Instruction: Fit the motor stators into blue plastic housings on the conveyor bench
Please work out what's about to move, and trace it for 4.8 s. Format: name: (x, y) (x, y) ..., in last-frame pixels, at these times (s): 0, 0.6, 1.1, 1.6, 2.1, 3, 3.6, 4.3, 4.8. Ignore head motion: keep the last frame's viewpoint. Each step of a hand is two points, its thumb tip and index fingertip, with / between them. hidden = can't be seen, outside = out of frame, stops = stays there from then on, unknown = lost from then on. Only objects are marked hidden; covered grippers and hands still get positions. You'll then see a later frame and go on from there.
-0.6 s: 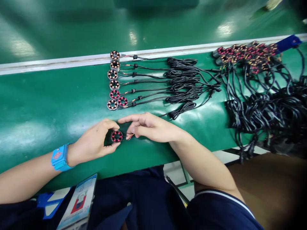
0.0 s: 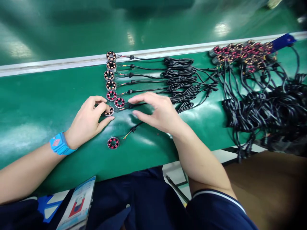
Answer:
copper-coil stator with black cable: (109, 111) (114, 126) (113, 135) stops
red-coil stator with black cable: (119, 102) (119, 102) (119, 102) (117, 112) (116, 115) (116, 123) stops
red-coil stator with black cable: (112, 96) (112, 96) (112, 96) (112, 96) (112, 96) (112, 98) (109, 101) (109, 102) (111, 104)
left hand: (113, 117)/(109, 112) (116, 129)/(114, 122) (118, 124)/(119, 111) (117, 117)/(114, 113) (119, 119)/(116, 111) (115, 105)/(112, 101) (110, 106)/(109, 97) (110, 106)/(113, 99) (113, 110)/(112, 100)
right hand: (135, 111)/(129, 103) (124, 119)/(123, 123) (137, 107)/(126, 105) (129, 116)/(121, 108) (127, 110)/(124, 113) (127, 103)/(117, 94) (124, 109)/(118, 104) (129, 105)/(119, 104) (121, 101)/(122, 103)

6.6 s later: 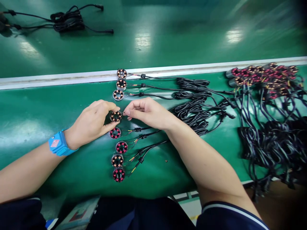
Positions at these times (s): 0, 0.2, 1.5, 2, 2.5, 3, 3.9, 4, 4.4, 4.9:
copper-coil stator with black cable: (116, 116) (116, 118) (114, 124) stops
copper-coil stator with black cable: (118, 95) (118, 95) (116, 102) (120, 103) (116, 112) stops
copper-coil stator with black cable: (121, 84) (121, 84) (121, 84) (121, 84) (122, 83) (116, 91) (115, 101) stops
copper-coil stator with black cable: (122, 73) (122, 73) (122, 73) (122, 73) (122, 73) (122, 73) (122, 75) (121, 76) (116, 75) (119, 78)
left hand: (118, 121)/(117, 111) (119, 124)/(118, 117) (117, 106)/(116, 96) (121, 108)/(119, 95) (119, 99)/(119, 92) (119, 95)/(117, 90) (125, 82)/(123, 63) (123, 81)/(123, 63) (115, 81)/(117, 61) (119, 84)/(119, 65)
right hand: (126, 114)/(126, 116) (125, 113)/(123, 115) (131, 107)/(123, 98) (132, 96)/(130, 101) (145, 83)/(133, 81) (130, 99)/(124, 89) (136, 65)/(129, 67) (132, 68)/(127, 73) (137, 79)/(127, 76) (128, 76)/(129, 77)

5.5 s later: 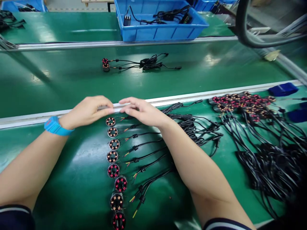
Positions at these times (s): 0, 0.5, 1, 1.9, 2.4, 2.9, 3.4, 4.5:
red-coil stator with black cable: (118, 221) (118, 221) (118, 221) (118, 221) (118, 221) (118, 221) (110, 221) (90, 183)
copper-coil stator with black cable: (117, 202) (117, 202) (117, 202) (117, 202) (117, 202) (117, 202) (112, 201) (98, 171)
red-coil stator with black cable: (121, 184) (121, 184) (121, 184) (121, 184) (121, 184) (121, 184) hidden (108, 166)
red-coil stator with black cable: (114, 171) (114, 171) (114, 171) (114, 171) (114, 171) (114, 171) (109, 165) hidden
copper-coil stator with black cable: (112, 157) (112, 157) (112, 157) (112, 157) (112, 157) (112, 157) (110, 153) (109, 142)
copper-coil stator with black cable: (114, 144) (114, 144) (114, 144) (114, 144) (114, 144) (114, 144) (113, 142) (116, 134)
copper-coil stator with black cable: (112, 132) (112, 132) (112, 132) (112, 132) (112, 132) (112, 132) (113, 130) (122, 126)
copper-coil stator with black cable: (110, 121) (110, 121) (110, 121) (110, 121) (110, 121) (110, 121) (110, 121) (128, 116)
pair of stators with bundled cables: (106, 65) (114, 63) (104, 79) (36, 150) (21, 159) outside outside hidden
left hand: (114, 110)/(112, 110) (119, 69)/(113, 65) (109, 84)/(102, 81) (35, 159)/(41, 152) unknown
right hand: (125, 110)/(119, 104) (148, 86)/(144, 83) (152, 78)/(146, 77) (96, 94)/(91, 93) (118, 116)/(114, 99) (166, 126)/(169, 115) (173, 153)/(175, 125) (174, 212)/(181, 166)

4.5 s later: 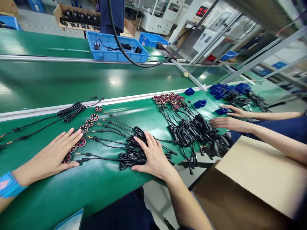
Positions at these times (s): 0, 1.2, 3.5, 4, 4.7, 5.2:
blue plastic housing: hidden hidden hidden hidden (272, 152) (104, 128)
blue plastic housing: hidden hidden hidden hidden (257, 139) (104, 123)
blue plastic housing: hidden hidden hidden hidden (254, 128) (105, 117)
left hand: (78, 162)/(83, 135) (143, 115)/(145, 104) unknown
right hand: (133, 169)/(135, 137) (156, 142)/(160, 131) (291, 205)/(303, 206) (300, 206)/outside (288, 156)/(287, 136) (106, 134)/(99, 125)

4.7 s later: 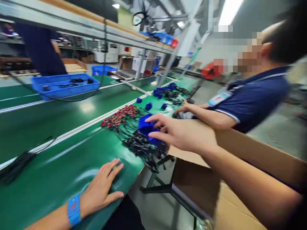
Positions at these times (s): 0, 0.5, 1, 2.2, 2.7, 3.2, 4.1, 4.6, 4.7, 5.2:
copper-coil stator with black cable: hidden hidden hidden hidden hidden (82, 122) (33, 202) (49, 184) (45, 191) (44, 198)
blue plastic housing: (153, 133) (49, 177) (61, 173) (57, 192) (58, 198) (58, 204) (32, 209) (48, 203) (47, 203) (43, 201)
blue plastic housing: (148, 128) (50, 171) (49, 176) (28, 188) stops
blue plastic housing: (146, 121) (49, 163) (52, 159) stops
left hand: (118, 200)/(120, 172) (47, 190)/(39, 181) (42, 184)/(43, 175) (54, 209)/(63, 189) unknown
right hand: (156, 133)/(154, 121) (54, 182)/(40, 178) (65, 181)/(60, 162) (89, 135)/(89, 130) (95, 124)/(97, 124) (82, 127)/(82, 123) (47, 196)/(30, 205) (56, 186)/(48, 184) (53, 194)/(46, 192) (52, 199)/(48, 199)

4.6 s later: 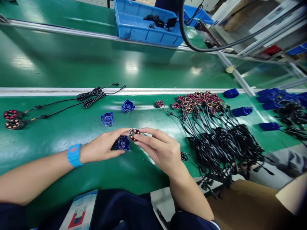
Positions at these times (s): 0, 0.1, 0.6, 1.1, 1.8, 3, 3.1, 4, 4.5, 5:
copper-coil stator with black cable: (135, 135) (129, 137) (123, 139) (122, 139) (121, 140) (118, 135) (118, 136) (116, 136) (117, 134) (117, 133)
blue plastic housing: (123, 144) (122, 143) (120, 140) (122, 141) (120, 142) (118, 137) (118, 138) (117, 137) (118, 135) (120, 132)
left hand: (124, 152)/(131, 129) (126, 152)/(130, 129) (124, 151)/(127, 127) (124, 149)/(125, 135) (125, 151)/(120, 139) (121, 137)/(115, 135) (121, 137)/(115, 135) (120, 143)/(117, 131) (121, 140)/(121, 135) (118, 144)/(125, 138)
right hand: (139, 141)/(136, 136) (134, 144)/(131, 139) (128, 145)/(126, 143) (132, 148)/(128, 136) (138, 139)/(136, 135) (124, 143)/(118, 139) (124, 142)/(119, 139) (125, 141)/(120, 134) (123, 139)/(120, 134) (123, 140)/(129, 134)

